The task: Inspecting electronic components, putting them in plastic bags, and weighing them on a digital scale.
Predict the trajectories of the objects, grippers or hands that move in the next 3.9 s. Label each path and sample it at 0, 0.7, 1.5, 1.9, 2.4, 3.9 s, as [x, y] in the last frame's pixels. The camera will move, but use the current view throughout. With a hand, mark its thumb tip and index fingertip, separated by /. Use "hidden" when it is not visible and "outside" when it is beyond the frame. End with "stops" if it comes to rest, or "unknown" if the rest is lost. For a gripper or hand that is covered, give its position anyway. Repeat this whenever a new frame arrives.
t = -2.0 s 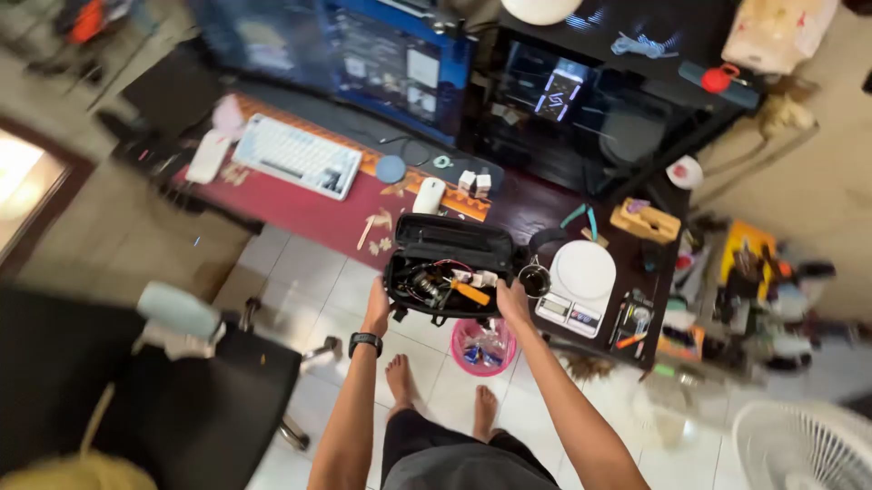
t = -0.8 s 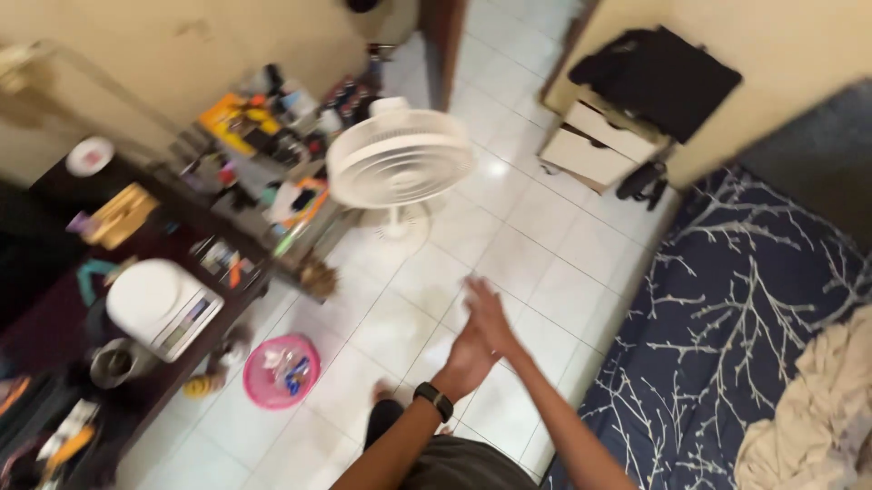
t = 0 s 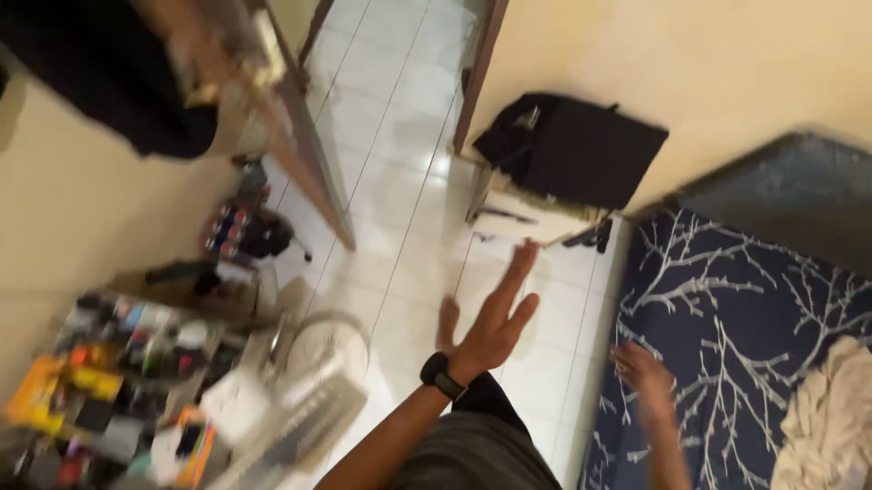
left hand: [537, 299]/[531, 247] outside outside outside outside outside
right hand: [640, 351]/[627, 343] outside outside outside outside outside

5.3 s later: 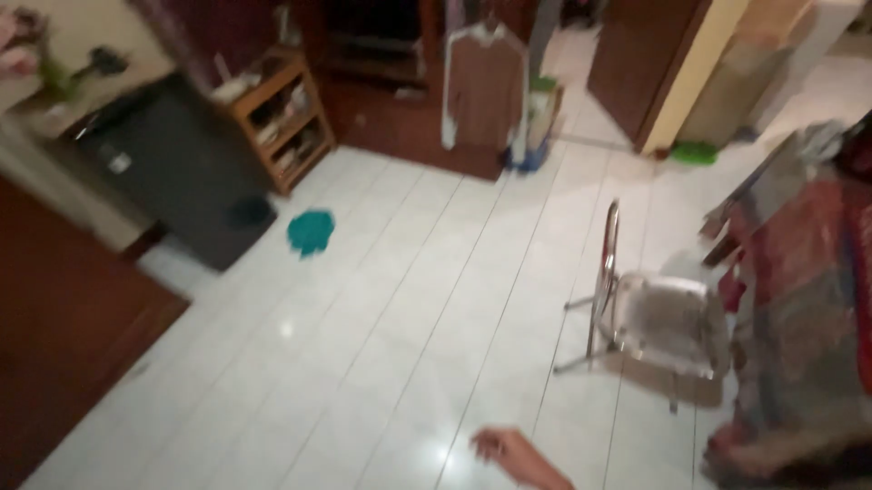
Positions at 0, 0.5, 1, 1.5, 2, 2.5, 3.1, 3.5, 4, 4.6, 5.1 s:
right hand: [481, 442]/[474, 443] [528, 239]/[525, 242] [589, 106]/[587, 108] [694, 95]/[689, 96] [772, 9]/[772, 11] outside outside outside outside outside outside

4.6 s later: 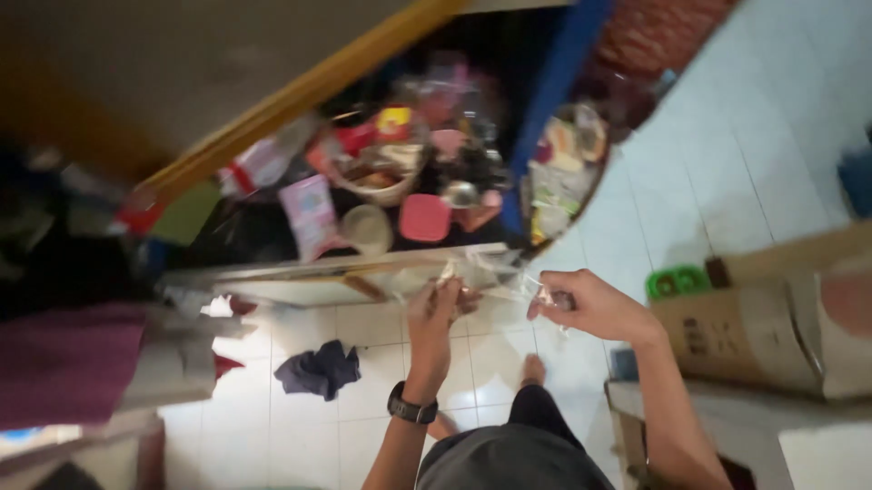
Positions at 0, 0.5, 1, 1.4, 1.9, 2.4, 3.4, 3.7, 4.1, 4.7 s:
clear plastic bag: [493, 282] [779, 241] outside outside outside outside outside outside outside outside
left hand: [452, 285]/[464, 282] [773, 210]/[767, 205] [843, 59]/[832, 42] outside/[865, 1] outside outside outside outside outside outside
right hand: [538, 314]/[538, 311] [807, 272]/[806, 270] outside outside outside outside outside outside outside outside

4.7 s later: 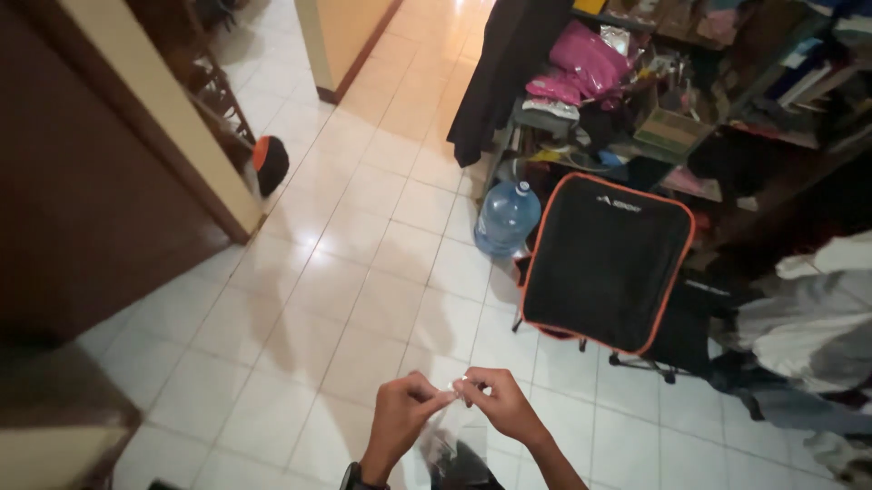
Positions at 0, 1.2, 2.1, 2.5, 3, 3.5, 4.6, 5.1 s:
clear plastic bag: [450, 422] outside outside outside outside outside outside outside
left hand: [449, 395]/[437, 403] outside outside outside outside outside outside outside
right hand: [457, 384]/[460, 396] outside outside/[196, 2] outside outside outside outside outside

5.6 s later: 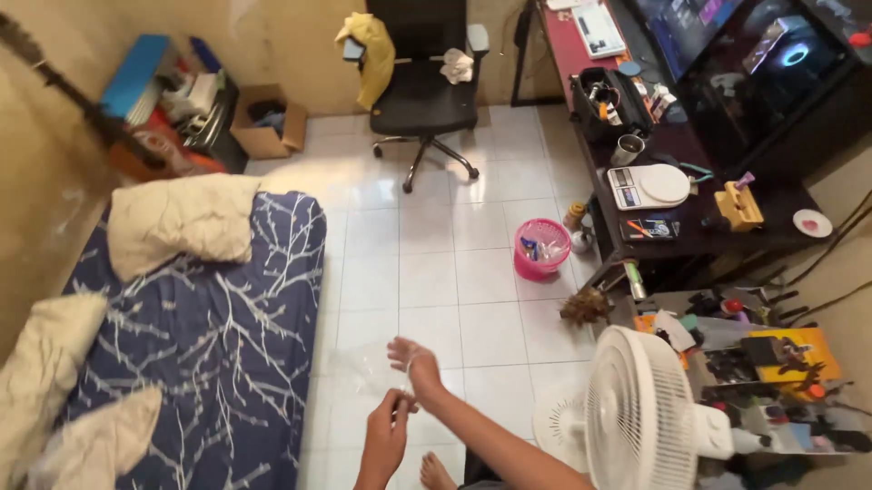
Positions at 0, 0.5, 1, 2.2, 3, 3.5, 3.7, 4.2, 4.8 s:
clear plastic bag: [375, 370] [428, 229] [438, 155] [561, 32] [575, 11] [578, 13] [580, 16] [549, 52] [570, 127]
electronic component with wires: hidden hidden [586, 54] [600, 77] [629, 43] [650, 14] outside outside [647, 4]
left hand: [403, 400]/[408, 399] [431, 238]/[427, 230] [434, 135]/[430, 135] [555, 15]/[553, 19] outside/[583, 2] outside/[579, 5] [574, 2]/[580, 7] [569, 45]/[568, 56] [593, 113]/[586, 115]
right hand: [411, 346]/[395, 338] [429, 238]/[445, 221] [433, 174]/[427, 172] [589, 97]/[608, 90] [621, 59]/[635, 69] [639, 37]/[658, 37] [640, 12]/[660, 5] [630, 20]/[649, 14] [633, 30]/[649, 29]

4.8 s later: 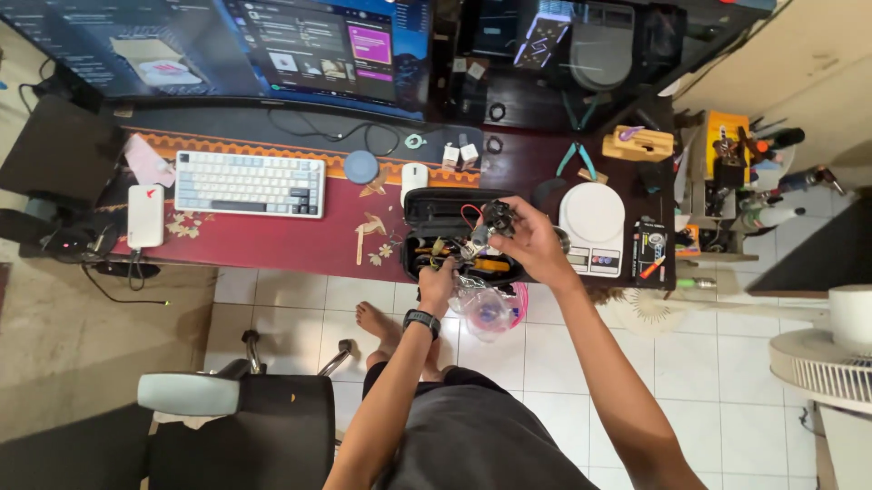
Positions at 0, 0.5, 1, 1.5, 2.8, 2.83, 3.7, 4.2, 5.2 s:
clear plastic bag: [480, 302] [469, 303] [463, 308] [462, 308] [350, 425] [351, 426] outside outside outside
electronic component with wires: [490, 225] [474, 180] [483, 108] [464, 78] [442, 348] [435, 348] outside outside [365, 465]
left hand: [452, 257]/[455, 269] [454, 255]/[453, 269] [456, 253]/[456, 254] [459, 249]/[456, 248] [361, 368]/[356, 328] [362, 380]/[353, 335] [270, 478]/[280, 463] [292, 475]/[302, 435] [358, 455]/[345, 422]
right hand: [488, 241]/[489, 212] [470, 196]/[468, 159] [474, 133]/[485, 111] [450, 109]/[471, 45] [480, 340]/[462, 286] [475, 337]/[457, 288] [390, 423]/[359, 408] [425, 429]/[383, 439] [394, 429]/[390, 383]

